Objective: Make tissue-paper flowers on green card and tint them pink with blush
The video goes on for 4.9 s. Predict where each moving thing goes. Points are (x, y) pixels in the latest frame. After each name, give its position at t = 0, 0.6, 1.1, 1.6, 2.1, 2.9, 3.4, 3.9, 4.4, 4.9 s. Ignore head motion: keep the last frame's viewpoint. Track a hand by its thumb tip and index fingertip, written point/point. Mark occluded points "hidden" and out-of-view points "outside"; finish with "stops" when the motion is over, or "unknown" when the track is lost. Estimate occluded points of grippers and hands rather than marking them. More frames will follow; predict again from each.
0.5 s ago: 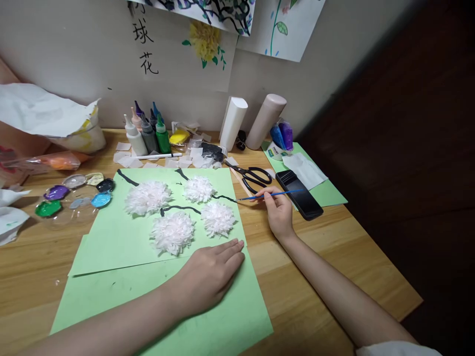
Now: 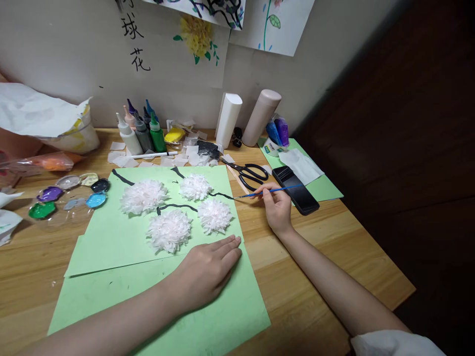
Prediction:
thin blue paintbrush: (266, 192) (269, 191) (254, 197) (256, 194) (253, 199) (250, 199) (253, 197) (256, 194) (261, 194) (262, 195)
right hand: (263, 188)/(256, 194) (265, 188)/(258, 194) (249, 197)/(239, 197) (252, 194)/(243, 194) (247, 199)/(236, 198) (243, 200)/(233, 200) (247, 197)/(238, 198) (251, 194)/(243, 195) (255, 192)/(247, 196) (257, 194)/(248, 196)

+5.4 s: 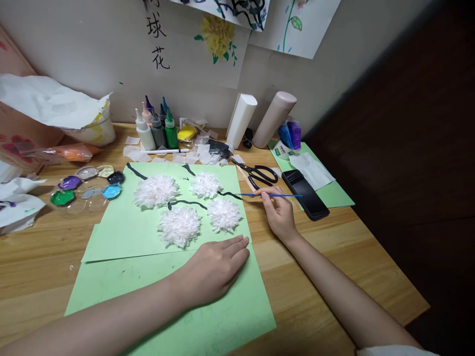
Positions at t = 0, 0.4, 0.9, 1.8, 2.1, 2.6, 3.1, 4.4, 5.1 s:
thin blue paintbrush: (270, 195) (275, 194) (284, 196) (284, 197) (285, 197) (261, 202) (280, 191) (89, 167) (126, 174)
left hand: (238, 263)/(250, 256) (238, 263)/(250, 254) (238, 263)/(250, 255) (238, 263)/(250, 256) (238, 264)/(250, 258) (237, 265)/(249, 256) (245, 277)/(256, 252) (242, 291)/(247, 267) (241, 294)/(253, 275)
right hand: (264, 194)/(255, 196) (270, 192)/(261, 197) (281, 193)/(268, 198) (276, 194)/(266, 200) (279, 194)/(267, 199) (256, 202)/(246, 201) (274, 189)/(268, 188) (80, 168)/(89, 178) (117, 175)/(113, 178)

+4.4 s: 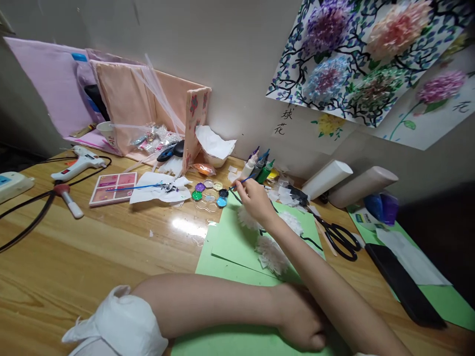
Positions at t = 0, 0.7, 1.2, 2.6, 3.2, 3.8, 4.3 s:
thin blue paintbrush: (240, 183) (250, 193) (250, 194) (451, 256) (405, 285) (415, 270) (246, 189)
green card with tissue-paper flowers: (260, 237) (260, 237) (260, 237) (264, 236) (279, 245) (308, 252) (301, 252)
left hand: (329, 345)/(329, 324) (332, 347)/(340, 336) (330, 345)/(339, 334) (329, 335)/(315, 305) (343, 348)/(347, 323) (278, 303)/(297, 295) (264, 261)/(255, 253)
right hand: (238, 182)/(234, 189) (247, 192)/(239, 192) (246, 194)/(238, 195) (432, 245)/(398, 236) (375, 274)/(380, 277) (402, 258)/(376, 243) (242, 185)/(237, 195)

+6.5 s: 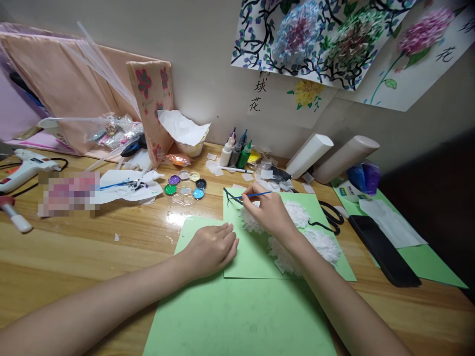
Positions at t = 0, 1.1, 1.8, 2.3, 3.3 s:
thin blue paintbrush: (252, 195) (255, 194) (253, 193) (259, 188) outside
left hand: (236, 242)/(235, 242) (237, 243)/(236, 242) (236, 243)/(235, 242) (236, 243)/(236, 241) (225, 231)/(224, 224)
right hand: (246, 196)/(246, 200) (247, 195)/(246, 200) (246, 194)/(244, 199) (252, 187)/(251, 193) outside

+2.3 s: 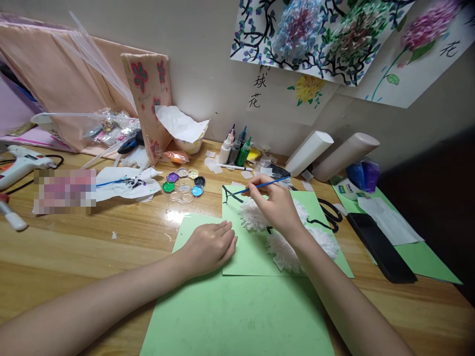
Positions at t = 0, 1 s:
thin blue paintbrush: (258, 186) outside
left hand: (234, 240)/(234, 239) (224, 228)/(222, 222)
right hand: (250, 185)/(249, 191) outside

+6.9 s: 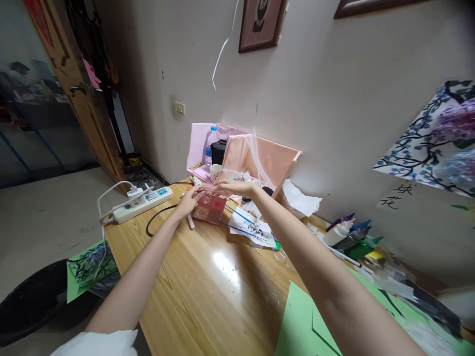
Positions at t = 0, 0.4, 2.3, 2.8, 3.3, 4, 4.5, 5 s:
pink blush palette: (210, 207) (204, 204) hidden (370, 351) (354, 297) (371, 270) (360, 262) hidden
white-handled blush brush: (190, 221) (190, 221) outside outside outside outside (473, 306) (444, 300)
left hand: (206, 192)/(209, 187) (196, 185)/(200, 183) unknown
right hand: (213, 189)/(207, 193) (208, 175)/(203, 186) outside outside (451, 317)/(428, 309) (462, 300)/(438, 291) (446, 301)/(421, 292) (427, 297)/(411, 296)

